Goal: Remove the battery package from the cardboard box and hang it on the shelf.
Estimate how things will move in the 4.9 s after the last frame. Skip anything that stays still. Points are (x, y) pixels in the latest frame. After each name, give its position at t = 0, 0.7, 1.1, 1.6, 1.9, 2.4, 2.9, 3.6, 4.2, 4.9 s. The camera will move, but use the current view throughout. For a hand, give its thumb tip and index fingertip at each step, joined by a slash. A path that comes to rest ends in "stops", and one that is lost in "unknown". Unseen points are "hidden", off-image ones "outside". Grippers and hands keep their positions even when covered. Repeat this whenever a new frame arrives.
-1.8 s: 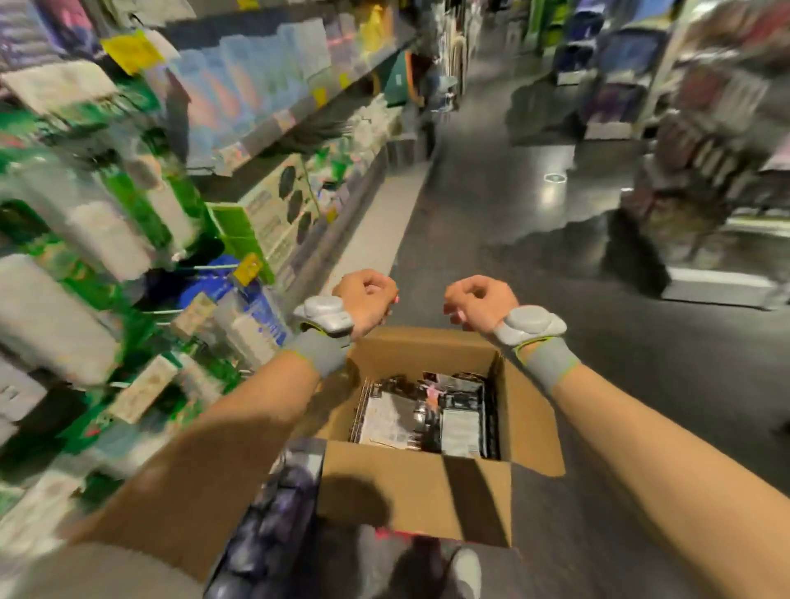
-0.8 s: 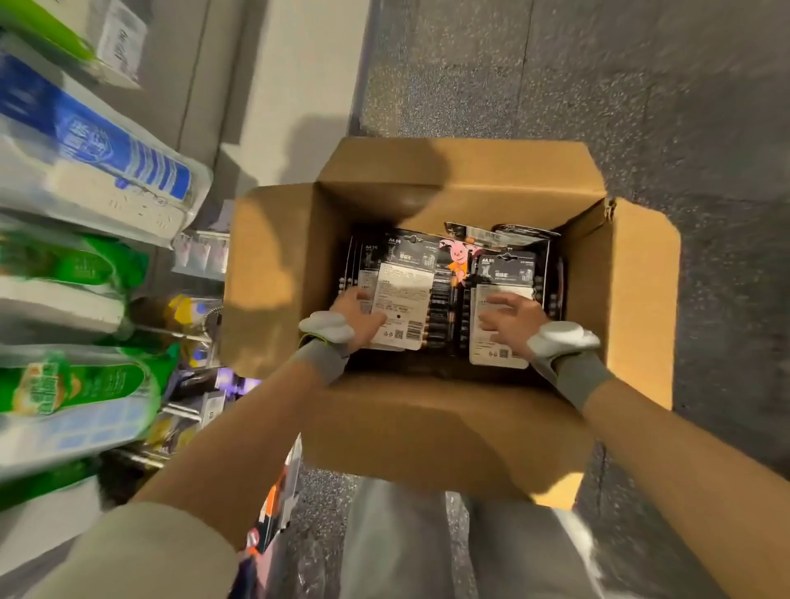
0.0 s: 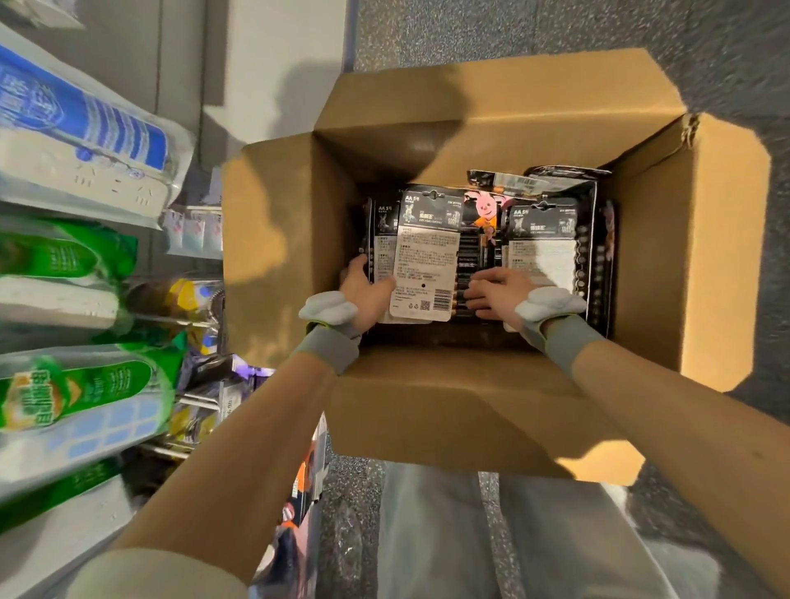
black AA battery pack with round logo: (427, 254) (421, 259) (457, 262) (485, 266) (460, 258) (463, 263) (464, 263) (470, 265) (487, 251) (480, 250)
black AAA battery pack with pink bunny: hidden (383, 261) (381, 258) (418, 262) (418, 262) (418, 262) (418, 262) hidden hidden hidden
black AAA battery pack with pink bunny: hidden hidden hidden (385, 249) (385, 249) (384, 255) (383, 254) (404, 252) (419, 250) (423, 255)
black AA battery pack with long battery row: hidden hidden (419, 254) (463, 269) (480, 248) hidden hidden hidden hidden hidden
left hand: (391, 276)/(365, 252) (384, 276)/(366, 254) (394, 284)/(385, 263) (409, 285)/(361, 255) (408, 264)/(371, 263) (408, 275)/(373, 266) (401, 279)/(394, 266) (411, 268)/(372, 251) (417, 267)/(412, 249) (421, 253)/(418, 243)
right hand: (473, 286)/(470, 281) (430, 264)/(443, 271) (477, 269)/(479, 257) (479, 264)/(493, 261) (445, 269)/(476, 254) (453, 279)/(499, 250) (451, 279)/(496, 249) (467, 276)/(501, 261) (486, 254)/(492, 253) (468, 243)/(470, 242)

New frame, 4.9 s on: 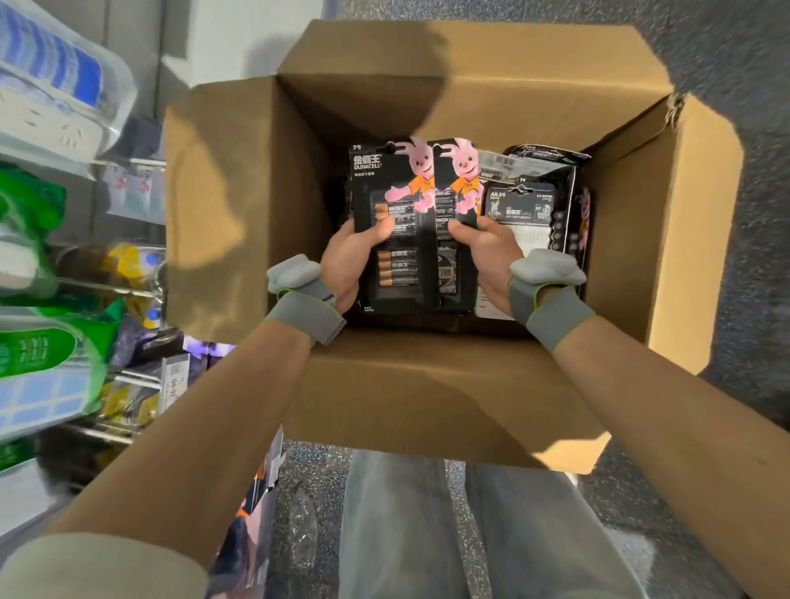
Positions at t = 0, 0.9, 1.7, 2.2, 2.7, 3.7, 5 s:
black AAA battery pack with pink bunny: hidden (393, 241) (397, 245) (369, 236) (227, 377) hidden hidden
black AAA battery pack with pink bunny: (394, 228) (484, 254) (480, 254) (449, 210) (348, 555) hidden hidden
left hand: (392, 224)/(389, 213) (386, 249)/(368, 222) (396, 239)/(374, 230) (352, 222)/(351, 216) (168, 362)/(238, 324) unknown
right hand: (443, 217)/(445, 220) (474, 256)/(493, 245) (472, 258)/(495, 249) (423, 207)/(443, 202) (225, 407)/(260, 308) unknown

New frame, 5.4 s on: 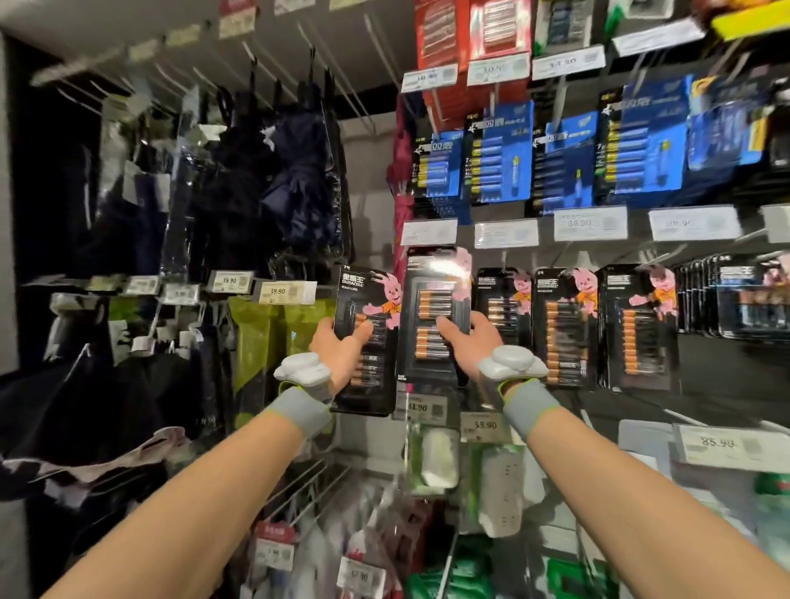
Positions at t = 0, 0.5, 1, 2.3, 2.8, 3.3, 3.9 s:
black AA battery pack with round logo: hidden hidden hidden hidden (378, 338) (372, 328) (383, 319)
black AAA battery pack with pink bunny: (436, 319) (435, 313) (443, 316) (452, 294) hidden hidden hidden
black AAA battery pack with pink bunny: (367, 340) (365, 325) (387, 317) (414, 341) (427, 319) (434, 310) (445, 313)
left hand: (370, 322)/(351, 322) (366, 307)/(352, 310) (387, 300)/(373, 301) (412, 323)/(395, 329) (387, 317)/(377, 317) (372, 312)/(361, 310) (384, 305)/(374, 307)
right hand: (438, 315)/(459, 312) (434, 311)/(450, 314) (441, 323)/(466, 332) (428, 334)/(439, 344) (439, 313)/(450, 321) (446, 312)/(454, 321) (451, 316)/(473, 328)

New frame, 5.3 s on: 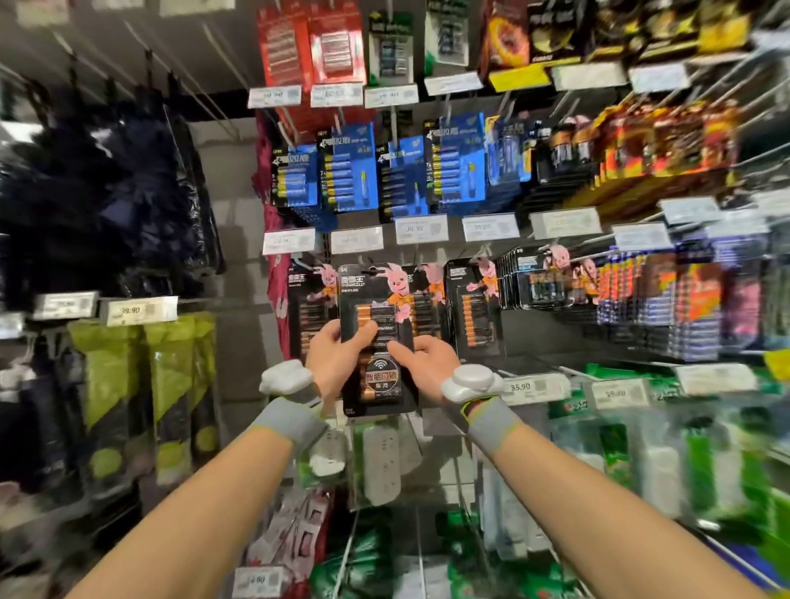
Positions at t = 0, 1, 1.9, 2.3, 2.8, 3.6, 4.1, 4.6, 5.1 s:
black AA battery pack with round logo: (377, 341) (424, 315) (420, 315) (417, 314) (409, 312) (379, 313) (364, 313) stops
left hand: (373, 322)/(367, 324) (406, 314)/(397, 321) (368, 315)/(371, 316) (399, 322)/(395, 323) (386, 316)/(385, 312) (358, 315)/(355, 318) (344, 316)/(342, 320) (340, 319)/(344, 322) (333, 319)/(339, 331)
right hand: (386, 341)/(395, 352) (432, 316)/(441, 322) (429, 316)/(439, 324) (431, 316)/(438, 322) (419, 314)/(425, 325) (387, 313)/(396, 318) (375, 311)/(382, 318) (375, 313)/(387, 318) (375, 320)/(392, 323)

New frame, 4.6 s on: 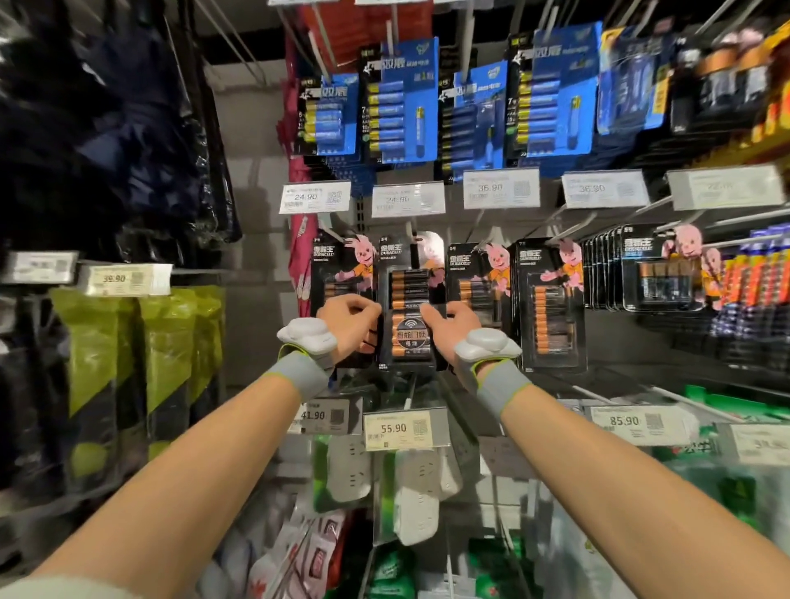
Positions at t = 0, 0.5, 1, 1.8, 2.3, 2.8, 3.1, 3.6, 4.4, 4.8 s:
black AA battery pack with round logo: (411, 303) (409, 306) (411, 307) (409, 320) hidden hidden hidden hidden hidden hidden
left hand: (377, 306)/(381, 311) (368, 306)/(374, 322) (378, 322)/(382, 331) (522, 531)/(533, 550) outside unknown
right hand: (423, 302)/(436, 310) (419, 310)/(439, 315) (421, 314)/(445, 330) (575, 553)/(574, 564) unknown

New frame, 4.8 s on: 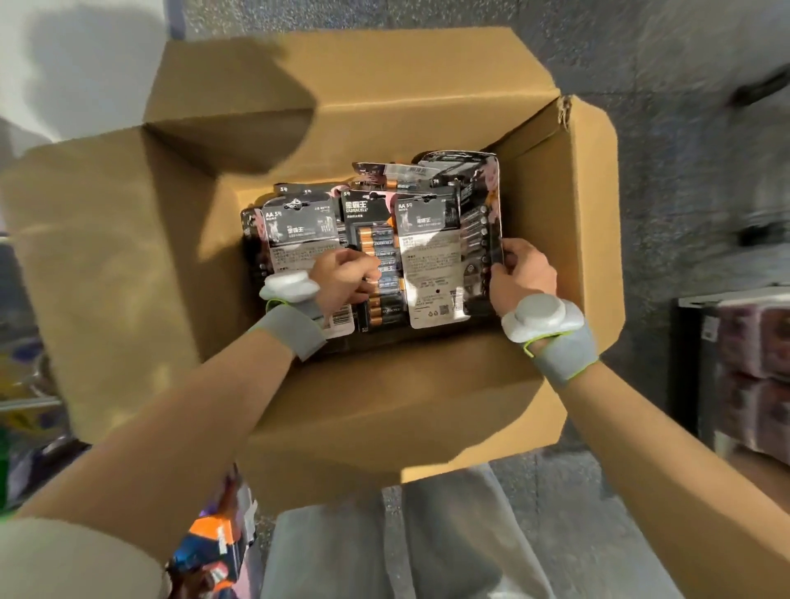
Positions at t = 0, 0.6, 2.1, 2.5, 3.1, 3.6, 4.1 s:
black AA battery pack with round logo: (481, 235) (436, 271) (343, 267) (349, 275) (321, 279) (302, 282) (316, 288)
black AA battery pack with round logo: (495, 228) (495, 228) (461, 251) (441, 267) (375, 281) (345, 276) (358, 278)
black AA battery pack with round logo: (431, 261) (431, 261) (431, 261) (431, 261) (431, 261) (442, 252) (470, 235)
left hand: (378, 260)/(377, 262) (414, 266)/(408, 265) (342, 269)/(339, 258) (347, 273)/(347, 262) (361, 273)/(353, 265) (334, 270)/(321, 259) (343, 271)/(331, 260)
right hand: (503, 264)/(497, 240) (451, 306)/(450, 280) (472, 253)/(464, 249) (448, 262)/(450, 251) (409, 282)/(400, 271) (413, 286)/(450, 241) (473, 265)/(475, 248)

